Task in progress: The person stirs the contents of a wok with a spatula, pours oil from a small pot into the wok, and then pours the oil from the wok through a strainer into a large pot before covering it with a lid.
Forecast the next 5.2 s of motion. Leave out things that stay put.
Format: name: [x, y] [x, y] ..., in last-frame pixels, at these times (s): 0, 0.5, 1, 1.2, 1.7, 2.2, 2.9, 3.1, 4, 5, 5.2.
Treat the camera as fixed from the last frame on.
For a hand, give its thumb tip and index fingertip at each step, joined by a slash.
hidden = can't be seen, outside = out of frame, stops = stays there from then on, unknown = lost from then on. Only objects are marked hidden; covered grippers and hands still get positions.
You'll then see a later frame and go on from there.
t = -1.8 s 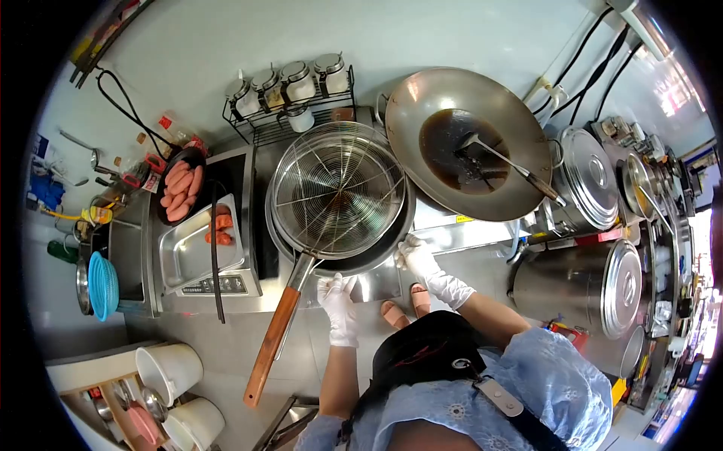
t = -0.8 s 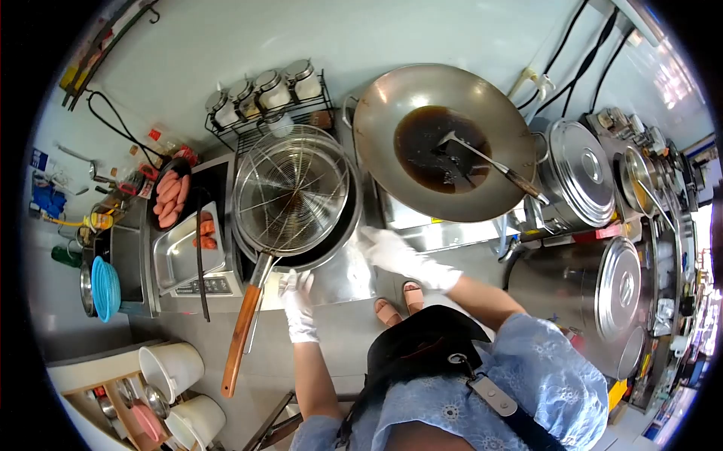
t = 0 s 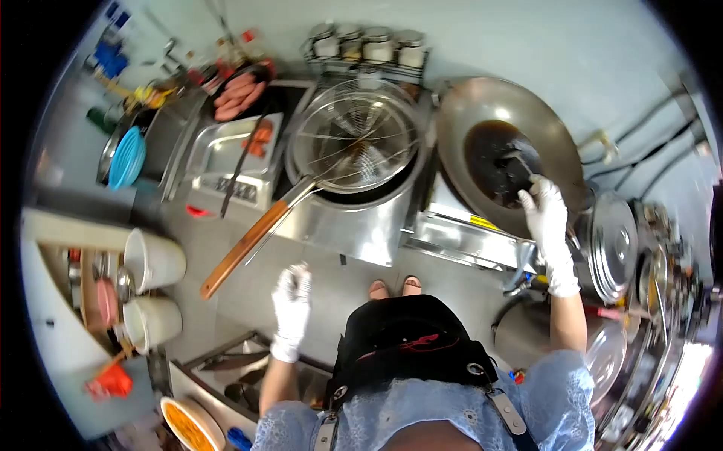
wire spider skimmer with wooden handle: [355, 140] [355, 140] [344, 139] [341, 134] [317, 106] [312, 109] [306, 108] [300, 109] [279, 115] [255, 120] [253, 122]
fine mesh strainer with wire handle: [356, 147] [356, 147] [354, 143] [355, 144] [363, 157] [365, 157] [375, 147] [380, 143] [392, 121] [391, 114] [390, 115]
left hand: [306, 275]/[304, 271] [235, 258]/[231, 243] [237, 263]/[237, 252] [225, 268]/[226, 257] [200, 265]/[205, 248] [201, 263]/[204, 252] [202, 262]/[208, 247] [199, 264]/[204, 254] [179, 272]/[195, 267] [171, 273]/[190, 270] [171, 275]/[189, 272]
right hand: [520, 197]/[531, 182] [285, 259]/[285, 260] [266, 234]/[261, 234] [285, 239]/[285, 241] [324, 264]/[325, 267] [331, 273]/[331, 275] [341, 271]/[342, 273] [345, 272]/[345, 273] [349, 267]/[348, 272] [355, 271]/[350, 277] [355, 273]/[351, 280]

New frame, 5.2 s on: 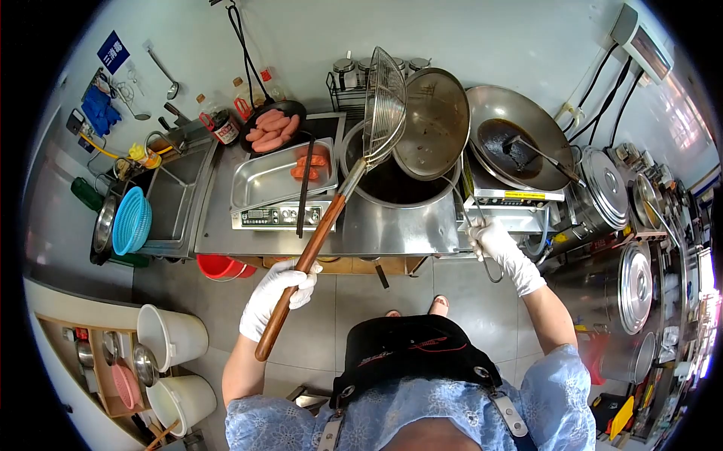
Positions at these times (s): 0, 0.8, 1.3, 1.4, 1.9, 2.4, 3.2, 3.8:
wire spider skimmer with wooden handle: [383, 113] [386, 132] [397, 162] [401, 167] [403, 179] [407, 166] [396, 183] [412, 166]
fine mesh strainer with wire handle: [432, 124] [449, 116] [451, 97] [449, 94] [456, 77] [456, 67] [435, 116] [466, 131]
left hand: [302, 274]/[320, 269] [300, 307]/[307, 296] [296, 335]/[300, 323] [294, 338]/[298, 327] [290, 333]/[286, 325] [315, 295]/[311, 287] [360, 248]/[346, 224] [489, 196]/[486, 190]
right hand: [472, 232]/[472, 237] [488, 228]/[487, 230] [500, 214]/[502, 215] [500, 211]/[502, 213] [509, 191]/[509, 194] [517, 198]/[518, 202] [476, 226]/[477, 230] [501, 221]/[496, 228]

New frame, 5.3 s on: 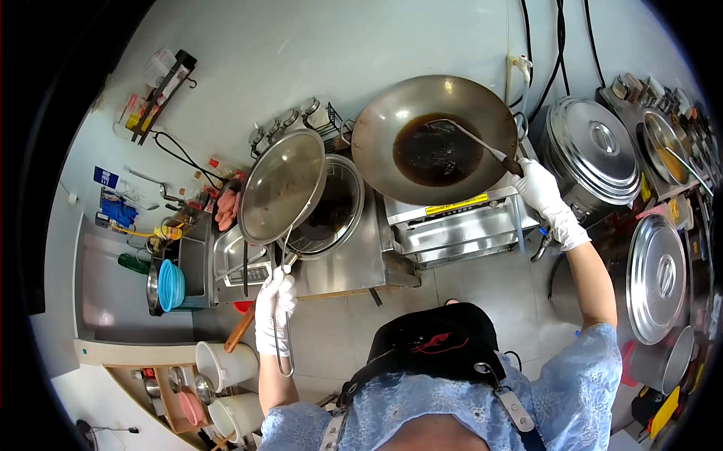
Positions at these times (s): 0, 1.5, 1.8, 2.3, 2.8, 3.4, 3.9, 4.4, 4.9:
fine mesh strainer with wire handle: [282, 187] [390, 103] [386, 104] [418, 119] [443, 129] [449, 122] [392, 121] [388, 114] [439, 118]
metal spatula with dark handle: [479, 142] [511, 139] [511, 140] [521, 130] [519, 118] [514, 114] [505, 120] [499, 132] [526, 136]
left hand: [279, 273]/[287, 269] [366, 173]/[363, 174] [358, 172]/[355, 175] [395, 191]/[391, 191] [434, 198]/[432, 200] [435, 199]/[436, 203] [376, 197]/[374, 199] [370, 187]/[371, 190] [420, 195]/[420, 197]
right hand: [515, 175]/[521, 166] [539, 185]/[544, 181] [538, 184]/[542, 179] [547, 176]/[551, 174] [551, 169]/[553, 163] [544, 165]/[546, 159] [537, 170]/[540, 167] [531, 179]/[534, 172] [554, 188]/[557, 179]

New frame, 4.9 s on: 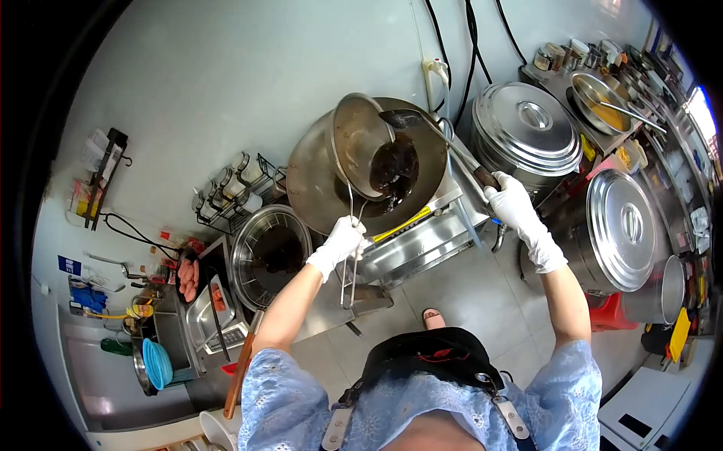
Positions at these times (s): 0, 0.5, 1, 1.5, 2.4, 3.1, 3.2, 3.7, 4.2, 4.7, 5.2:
fine mesh strainer with wire handle: [361, 148] [368, 166] [329, 168] [301, 158] [368, 159] [297, 136] [296, 136] [339, 157] [317, 182] [300, 201] [306, 207]
metal spatula with dark handle: [450, 144] [441, 140] [431, 146] [432, 151] [451, 136] [423, 167] [416, 173] [396, 206] stops
left hand: [361, 228]/[362, 231] [381, 229]/[383, 232] [334, 239]/[335, 243] [292, 231]/[292, 234] [371, 222]/[373, 225] [296, 224]/[302, 227] [296, 225]/[302, 228] [373, 234]/[378, 237] [323, 276]/[322, 271] [245, 365]/[251, 363] [254, 375]/[253, 371]
right hand: [489, 187]/[490, 177] [483, 190]/[484, 182] [473, 192]/[474, 185] [470, 195]/[473, 188] [490, 185]/[494, 172] [464, 191]/[466, 189] [457, 195]/[458, 192] [384, 263]/[384, 263] [371, 284]/[372, 287] [351, 293]/[350, 297] [353, 299]/[352, 301]

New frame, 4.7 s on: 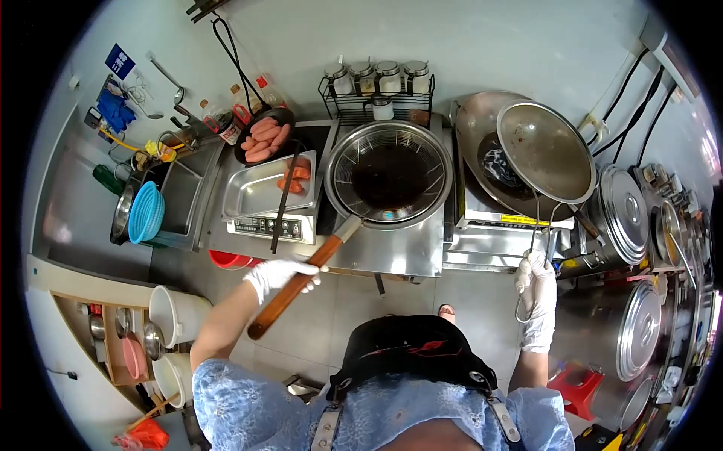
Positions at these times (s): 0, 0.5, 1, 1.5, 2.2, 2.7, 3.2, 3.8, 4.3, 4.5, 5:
wire spider skimmer with wooden handle: [389, 173] [381, 163] [383, 154] [383, 147] [380, 146] [382, 148] [383, 146] [383, 148] [387, 151] [386, 152] [385, 157]
fine mesh strainer with wire handle: [546, 152] [554, 160] [548, 149] [543, 145] [551, 113] [548, 107] [548, 121] [548, 127] [548, 132] stops
left hand: [320, 270]/[325, 271] [328, 288]/[327, 282] [315, 290]/[304, 272] [313, 300]/[302, 283] [313, 301]/[302, 290] [311, 300]/[301, 290] [311, 301]/[300, 290] [310, 302]/[301, 290] [312, 302]/[302, 291] [313, 302]/[302, 291] [353, 296]/[350, 292]
right hand: [534, 254]/[529, 256] [532, 259]/[528, 261] [542, 258]/[538, 260] [545, 259]/[543, 261] [550, 257]/[551, 263] [550, 255]/[550, 259] [548, 261]/[548, 264] [548, 263]/[546, 267] unknown

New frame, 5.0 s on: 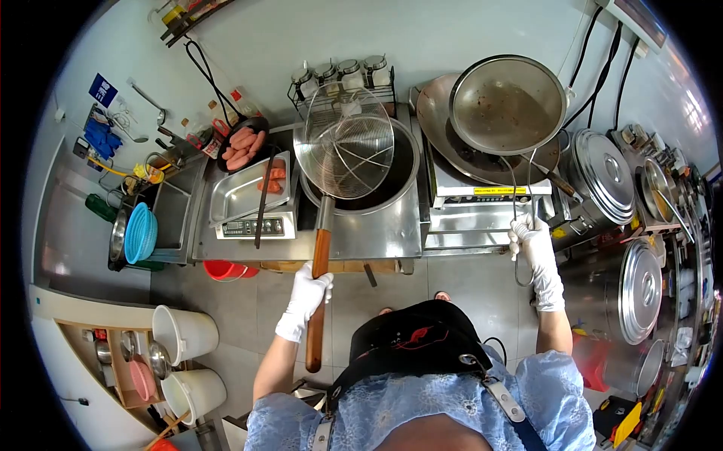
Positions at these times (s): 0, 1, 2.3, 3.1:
wire spider skimmer with wooden handle: [345, 142] [368, 158] [355, 196] [358, 217]
fine mesh strainer with wire handle: [507, 105] [492, 114] [360, 155] [369, 167]
left hand: [329, 275]/[327, 272] [326, 250]/[311, 245] [304, 265]/[315, 265] [230, 172]/[229, 175]
right hand: [514, 222]/[516, 228] [506, 210]/[504, 215] [362, 244]/[361, 249] [497, 315]/[494, 319]

